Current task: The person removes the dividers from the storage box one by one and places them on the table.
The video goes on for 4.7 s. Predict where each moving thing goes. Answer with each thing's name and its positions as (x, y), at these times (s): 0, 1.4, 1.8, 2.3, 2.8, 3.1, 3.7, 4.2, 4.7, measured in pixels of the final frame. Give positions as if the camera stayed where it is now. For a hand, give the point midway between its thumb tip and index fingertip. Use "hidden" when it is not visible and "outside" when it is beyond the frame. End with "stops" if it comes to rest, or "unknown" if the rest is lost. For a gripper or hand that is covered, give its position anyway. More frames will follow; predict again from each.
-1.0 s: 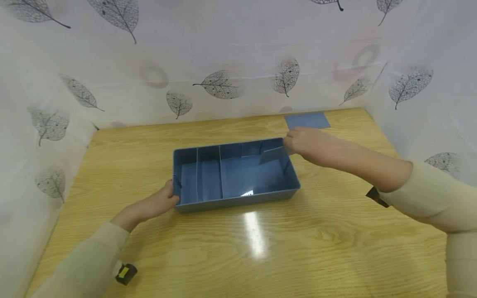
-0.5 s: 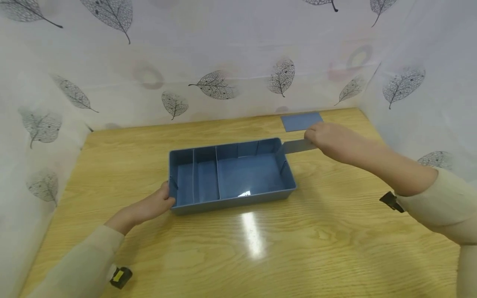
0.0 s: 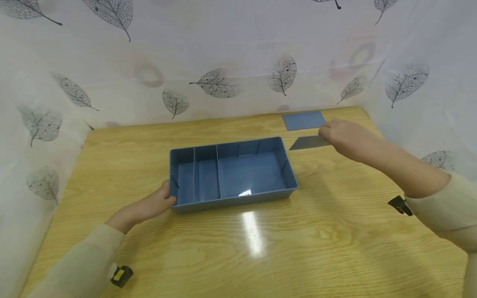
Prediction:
right hand: (327, 138) (331, 139) (328, 138) (325, 139) (323, 138) (321, 137) (319, 138) (318, 141) (316, 143)

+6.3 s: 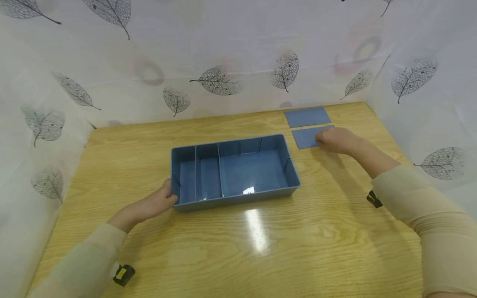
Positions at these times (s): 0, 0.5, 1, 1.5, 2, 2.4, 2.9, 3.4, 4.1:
right hand: (322, 144) (312, 146) (303, 145) (294, 144) (276, 149) (263, 150) (244, 158) (230, 163) (222, 171)

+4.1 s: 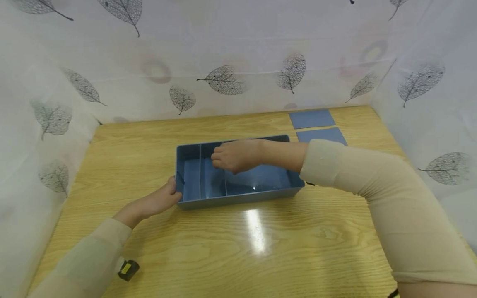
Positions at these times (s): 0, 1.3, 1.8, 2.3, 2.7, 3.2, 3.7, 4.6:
blue plastic divider: (225, 173) (225, 171) (225, 171) (225, 170) (224, 166) (224, 164) (224, 161) (227, 164)
right hand: (226, 170) (223, 170) (223, 170) (223, 169) (223, 166) (222, 162) (222, 158) (233, 156)

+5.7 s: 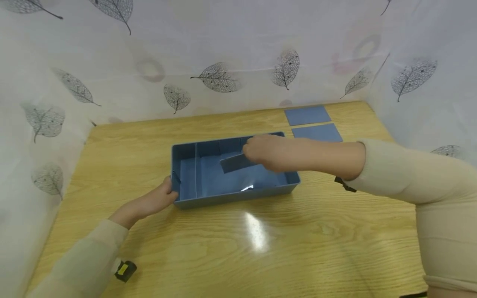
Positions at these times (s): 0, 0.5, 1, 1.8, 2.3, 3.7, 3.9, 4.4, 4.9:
blue plastic divider: (238, 162) (262, 153) (284, 151) (317, 145) (328, 147) (326, 150) (325, 151) (323, 153) (323, 153)
right hand: (260, 158) (284, 149) (304, 147) (333, 143) (344, 145) (343, 149) (341, 149) (336, 151) (335, 155)

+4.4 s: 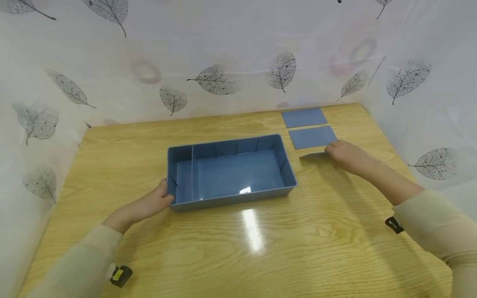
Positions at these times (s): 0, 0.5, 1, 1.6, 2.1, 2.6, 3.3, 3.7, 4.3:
blue plastic divider: (319, 155) (319, 155) (323, 159) (323, 161) (323, 161) (322, 161) (317, 165) stops
right hand: (332, 153) (331, 157) (330, 163) (328, 165) (328, 165) (327, 165) (321, 166) (316, 165) (311, 160)

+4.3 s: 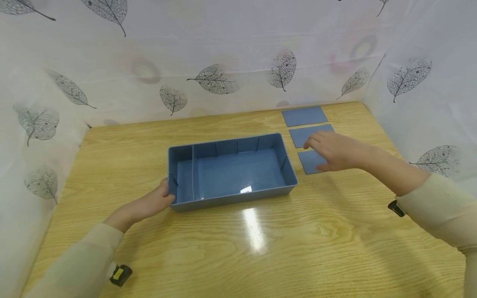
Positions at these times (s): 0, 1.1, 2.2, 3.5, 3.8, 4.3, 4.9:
right hand: (312, 158) (283, 154) (247, 157) (204, 173) (196, 178) (193, 176) (187, 177)

